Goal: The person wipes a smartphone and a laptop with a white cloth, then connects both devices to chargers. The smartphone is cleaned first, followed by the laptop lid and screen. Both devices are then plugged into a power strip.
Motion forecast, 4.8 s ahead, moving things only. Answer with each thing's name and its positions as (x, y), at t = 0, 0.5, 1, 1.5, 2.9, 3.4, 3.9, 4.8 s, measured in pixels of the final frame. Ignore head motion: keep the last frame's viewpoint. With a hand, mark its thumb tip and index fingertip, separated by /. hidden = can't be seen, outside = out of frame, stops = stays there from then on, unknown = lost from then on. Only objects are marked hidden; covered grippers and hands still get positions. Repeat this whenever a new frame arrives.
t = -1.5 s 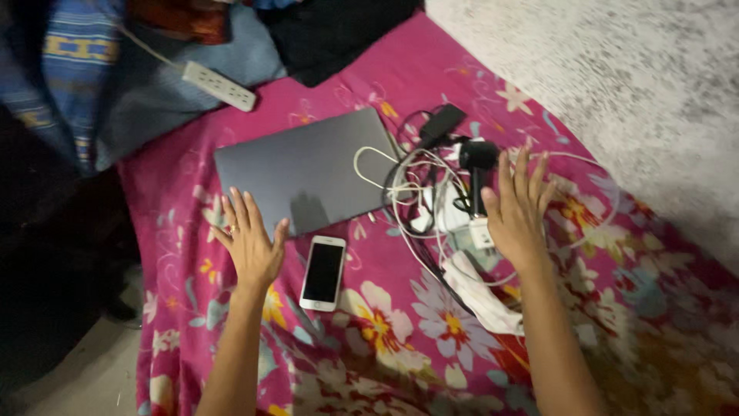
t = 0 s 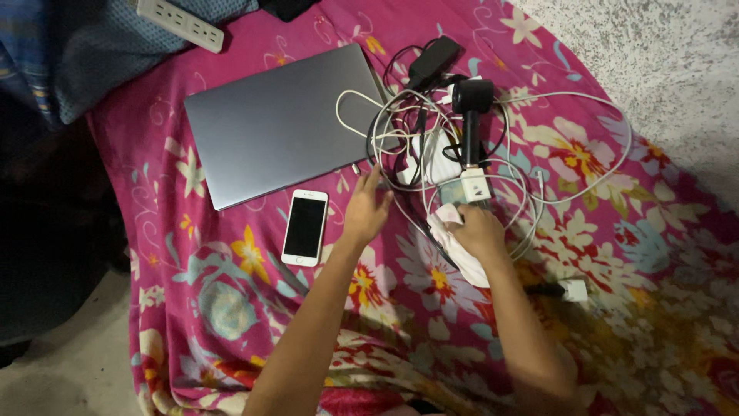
white and gold smartphone: (305, 228) (305, 228) (309, 226) (309, 223) (248, 205) (250, 181) (252, 228) (236, 173)
white cloth: (460, 245) (487, 182) (417, 181) (356, 200) (302, 145) (244, 220) (199, 197) (198, 216)
left hand: (389, 194)/(376, 163) (343, 198)/(341, 172) (326, 228)/(291, 217) (318, 216)/(312, 203) (220, 194)/(269, 170) (241, 195)/(265, 177) (236, 189)/(256, 165) (223, 189)/(251, 165)
right hand: (445, 225)/(459, 219) (508, 172)/(506, 166) (475, 156)/(419, 141) (379, 179)/(361, 173) (327, 130)/(320, 127) (248, 244)/(237, 201) (232, 214)/(229, 160) (204, 251)/(206, 176)

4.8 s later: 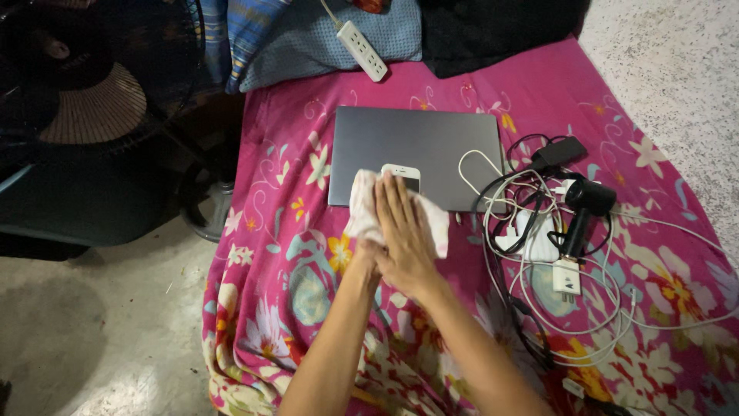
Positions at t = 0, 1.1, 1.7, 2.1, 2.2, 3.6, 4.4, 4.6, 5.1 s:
white and gold smartphone: (401, 187) (391, 233) (391, 189) (389, 221) (386, 204) (400, 207) (403, 178) (381, 234) (385, 205)
white cloth: (395, 214) (404, 190) (397, 228) (403, 190) (406, 181) (433, 174) (387, 212) (401, 182) (396, 208)
left hand: (372, 194)/(396, 183) (366, 192)/(395, 177) (356, 185)/(400, 177) (357, 187)/(393, 166) (364, 183)/(398, 168) (385, 190)/(378, 172) (350, 218)/(358, 185) (363, 196)/(390, 176) (353, 189)/(399, 176)
right hand: (361, 241)/(382, 181) (381, 192)/(395, 154) (384, 250)/(384, 214) (383, 194)/(393, 155) (397, 193)/(406, 154) (459, 172)/(431, 160) (350, 245)/(347, 188) (368, 198)/(373, 154) (384, 235)/(415, 196)

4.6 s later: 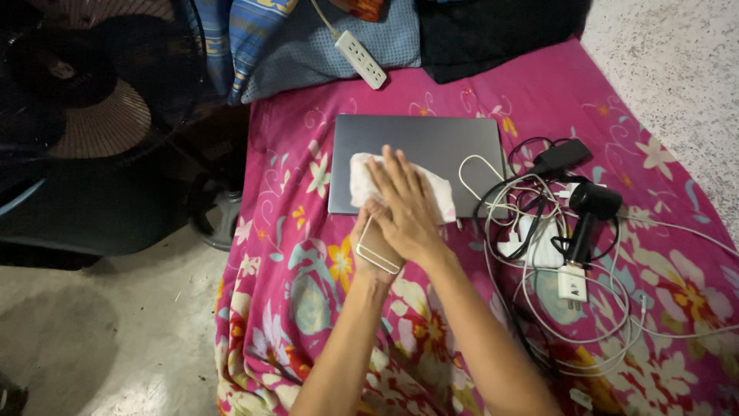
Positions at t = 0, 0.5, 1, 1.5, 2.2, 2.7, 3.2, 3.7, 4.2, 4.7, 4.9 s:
white and gold smartphone: (382, 240) (385, 211) (398, 190) (389, 224) (411, 188) (394, 192) (405, 184) (403, 240) (419, 218) (410, 212) (410, 221)
white cloth: (401, 188) (395, 215) (382, 232) (422, 183) (407, 224) (404, 233) (400, 225) (415, 180) (462, 164) (429, 171) (430, 182)
left hand: (363, 203)/(391, 182) (353, 197)/(399, 182) (336, 235)/(357, 194) (345, 198)/(399, 184) (364, 232)/(377, 202) (382, 208)/(400, 196) (387, 201)/(409, 196) (408, 232)/(430, 216) (413, 246)/(434, 229) (419, 210)/(426, 193) (403, 199)/(416, 189)
right hand: (368, 205)/(372, 161) (384, 242)/(415, 202) (337, 270)/(352, 205) (428, 195)/(432, 182) (354, 244)/(349, 207) (390, 246)/(366, 226) (396, 232)/(379, 211) (425, 159)/(423, 174) (473, 151)/(455, 151) (441, 164)/(435, 155) (440, 179)/(441, 161)

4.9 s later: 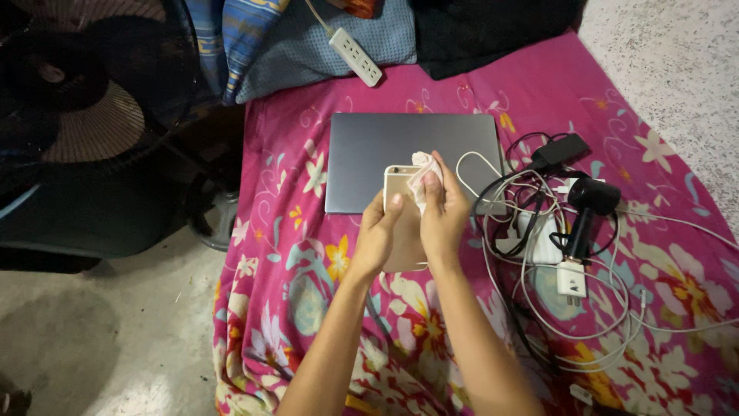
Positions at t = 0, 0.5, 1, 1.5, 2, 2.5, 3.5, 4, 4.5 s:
white and gold smartphone: (405, 217) (396, 210) (395, 192) (407, 193) (392, 205) (403, 228) (400, 223) (391, 205) (386, 203)
white cloth: (424, 177) (420, 215) (406, 261) (392, 295) (380, 243) (420, 188) (413, 220) (413, 223) (423, 241)
left hand: (397, 195)/(411, 185) (383, 185)/(394, 176) (405, 180)/(384, 157) (418, 199)/(409, 161) (386, 176)/(396, 182) (391, 196)/(407, 192) (367, 195)/(407, 193) (363, 193)/(391, 188) (359, 190)/(393, 187)
right hand: (433, 174)/(434, 155) (423, 211)/(428, 192) (424, 237)/(411, 229) (402, 252)/(391, 248) (386, 247)/(372, 237) (428, 189)/(425, 170) (437, 245)/(427, 231) (393, 231)/(378, 208) (401, 245)/(393, 220)

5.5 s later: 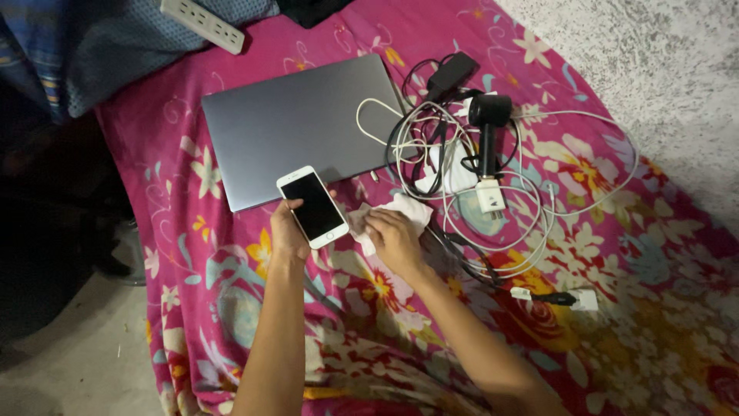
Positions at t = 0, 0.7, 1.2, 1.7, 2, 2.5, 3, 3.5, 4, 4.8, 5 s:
white and gold smartphone: (312, 207) (314, 192) (315, 189) (315, 200) stops
white charger with cable: (401, 139) (401, 139) (401, 139) (401, 139) (400, 142) (413, 150) (405, 153) (365, 117) (342, 102) (326, 154) (356, 171)
left hand: (299, 202)/(316, 181) (290, 189)/(309, 180) (281, 197)/(303, 192) (295, 195)/(301, 193) (348, 184)/(350, 174) (349, 189)/(345, 172) (372, 170)/(380, 171) (303, 131)/(329, 130) (274, 146)/(296, 136) (267, 156)/(283, 155) (348, 179)/(332, 154)
right hand: (369, 227)/(367, 217) (314, 221)/(338, 174) (321, 210)/(338, 177) (366, 185)/(380, 175) (377, 179)/(382, 177) (432, 175)/(438, 179) (418, 178)/(415, 177) (378, 165)/(383, 145) (362, 161)/(369, 161) (401, 127)/(404, 120) (408, 102)/(407, 91)

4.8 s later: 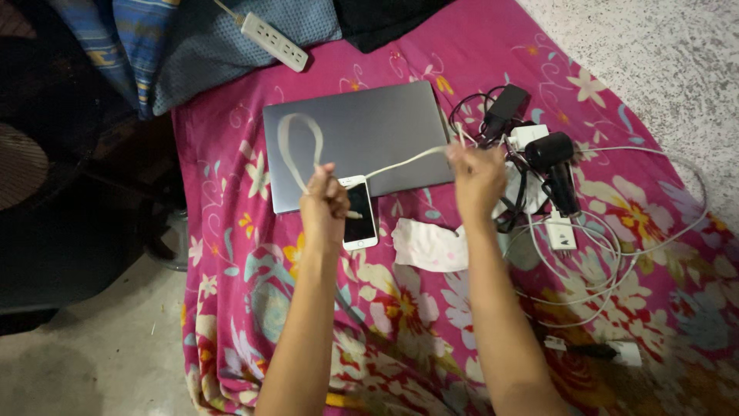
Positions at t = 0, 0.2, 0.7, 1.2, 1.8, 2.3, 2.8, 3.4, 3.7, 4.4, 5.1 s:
white charger with cable: (375, 171) (404, 191) (385, 167) (350, 150) (351, 125) (390, 163) (339, 144) (323, 136) (335, 103) (364, 151) (381, 177)
left hand: (320, 168)/(334, 168) (394, 198)/(380, 172) (364, 160)/(389, 157) (303, 150)/(328, 137) (321, 159)/(341, 156) (381, 167)/(404, 175) (347, 140)/(346, 128) (256, 112)/(270, 127) (188, 108)/(209, 121) (355, 125)/(343, 126) (351, 141)/(354, 136)
right hand: (451, 153)/(455, 146) (465, 131)/(465, 121) (405, 192)/(417, 162) (453, 170)/(460, 163) (445, 129)/(444, 127) (464, 139)/(447, 143) (406, 141)/(396, 141) (387, 71)/(383, 68) (492, 8)/(478, 12) (359, 132)/(352, 126) (375, 164)/(372, 159)

